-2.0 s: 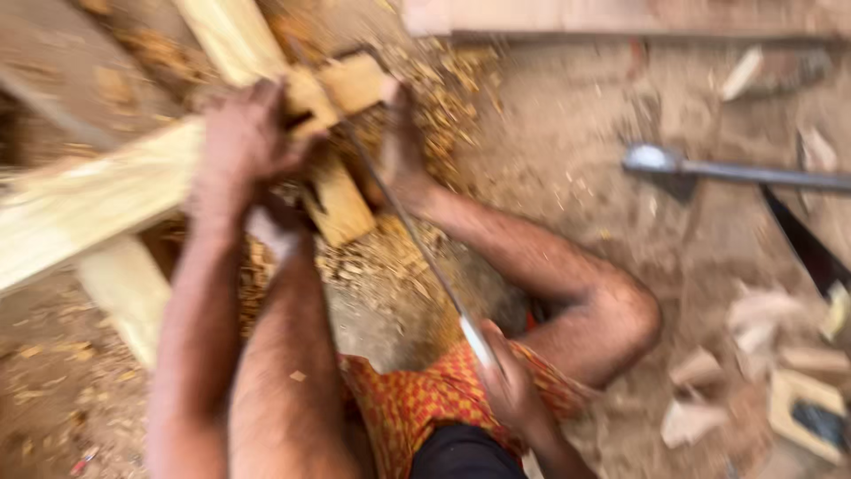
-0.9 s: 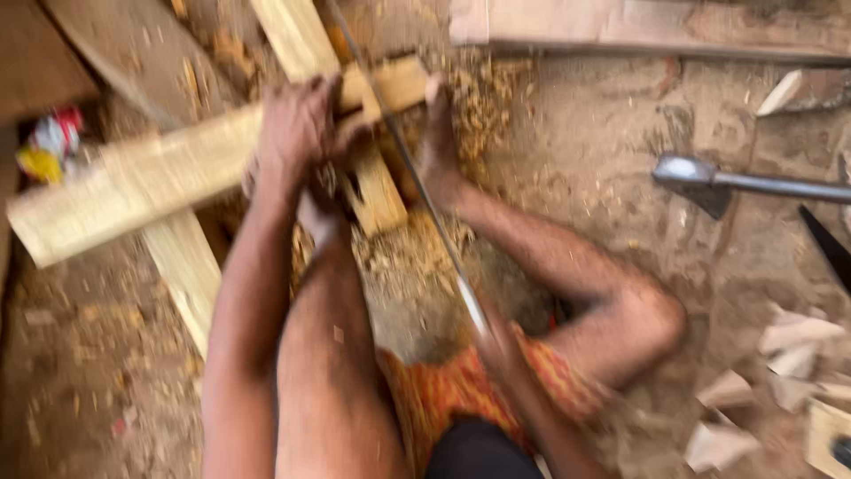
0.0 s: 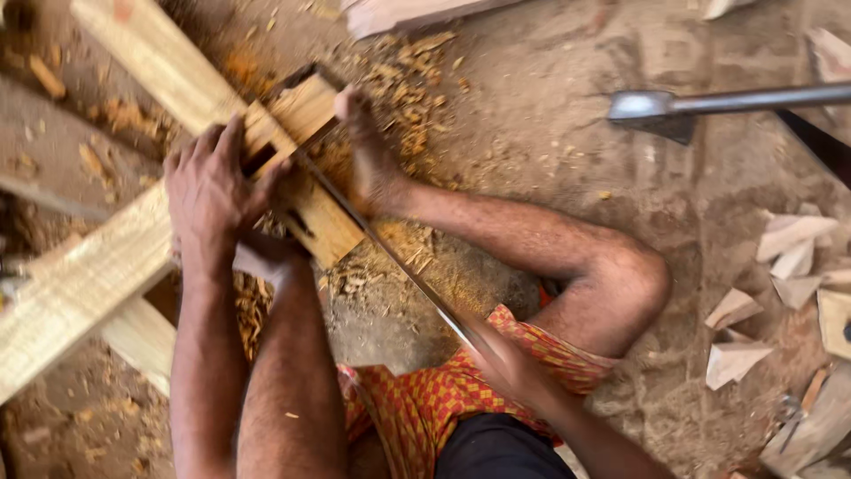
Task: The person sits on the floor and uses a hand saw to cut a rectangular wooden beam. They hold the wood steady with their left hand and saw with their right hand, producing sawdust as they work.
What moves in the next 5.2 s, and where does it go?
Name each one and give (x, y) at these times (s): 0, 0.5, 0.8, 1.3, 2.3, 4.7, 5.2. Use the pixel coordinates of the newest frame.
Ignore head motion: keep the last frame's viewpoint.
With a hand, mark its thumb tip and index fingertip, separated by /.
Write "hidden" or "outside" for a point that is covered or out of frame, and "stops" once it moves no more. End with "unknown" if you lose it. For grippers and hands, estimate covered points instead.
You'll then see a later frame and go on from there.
hand saw with white handle: (388, 250) (402, 271) (262, 108) (360, 226) (290, 145) hidden hidden
pale rectangular wooden beam with mortise slot: (140, 242) (144, 245) (129, 245) (127, 251) (228, 151) hidden hidden
left hand: (290, 164)/(231, 115) (273, 193)/(226, 120) (270, 183)/(222, 118) (274, 183)/(221, 147) (291, 185)/(228, 120) unknown
right hand: (451, 335)/(441, 298) (338, 93)/(328, 86) (285, 169)/(299, 86) (319, 100)/(336, 33) (296, 178)/(305, 111) (308, 121)/(296, 58) (443, 393)/(424, 338)

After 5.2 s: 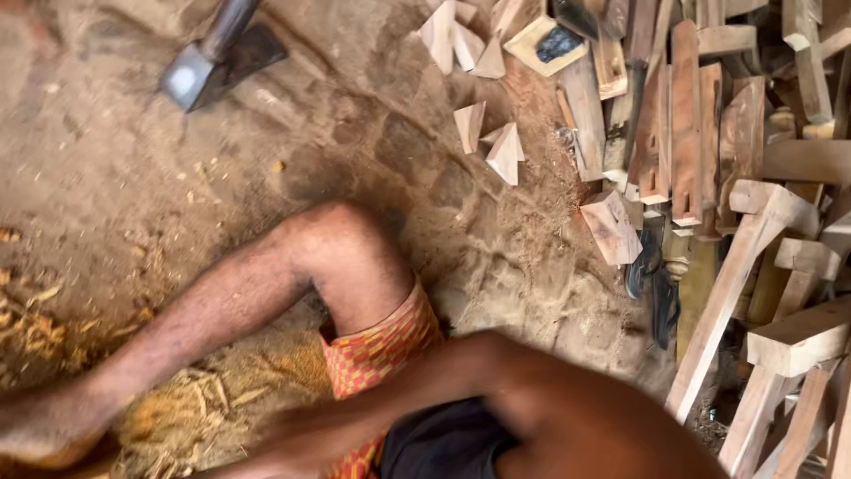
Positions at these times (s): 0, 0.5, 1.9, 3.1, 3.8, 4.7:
hand saw with white handle: hidden (236, 440) outside (212, 391) (196, 353) outside
right hand: outside (372, 415)/(323, 411) outside (366, 377)/(337, 357) (377, 336)/(348, 324) (90, 422)/(28, 433)

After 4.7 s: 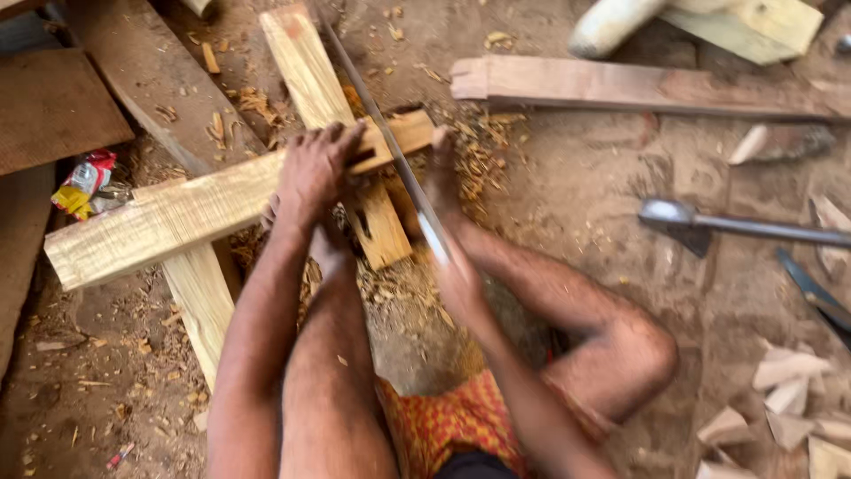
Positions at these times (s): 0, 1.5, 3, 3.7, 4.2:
hand saw with white handle: (386, 136) (358, 82) (456, 264) (496, 261) (467, 219)
pale rectangular wooden beam with mortise slot: (237, 197) (256, 183) (241, 200) (250, 190) (216, 131)
left hand: (370, 185)/(362, 118) (361, 176)/(356, 118) (367, 184)/(366, 129) (261, 214)/(225, 165) (277, 145)/(227, 99)
right hand: (447, 246)/(435, 217) (418, 194)/(415, 170) (516, 402)/(521, 362) (567, 466)/(550, 427) (553, 432)/(540, 387)

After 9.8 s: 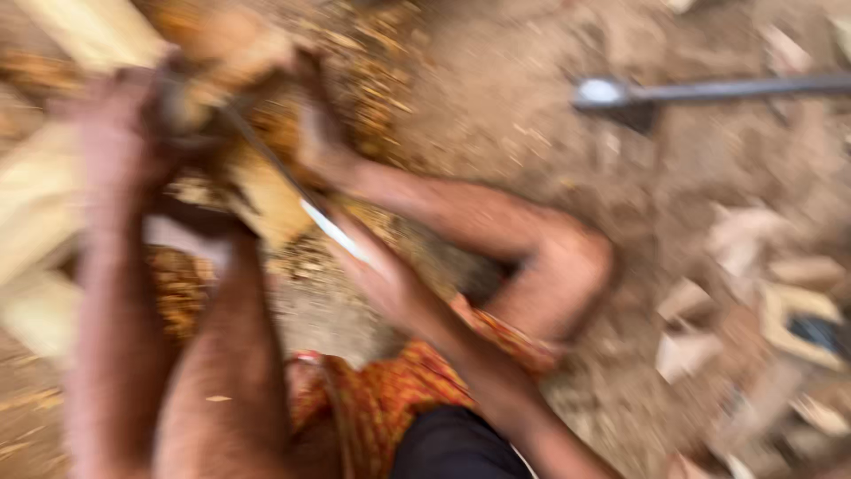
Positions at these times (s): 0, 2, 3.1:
hand saw with white handle: (253, 140) hidden (295, 182)
left hand: (228, 147)/(180, 60) (215, 157)/(160, 66) (213, 147)/(160, 63)

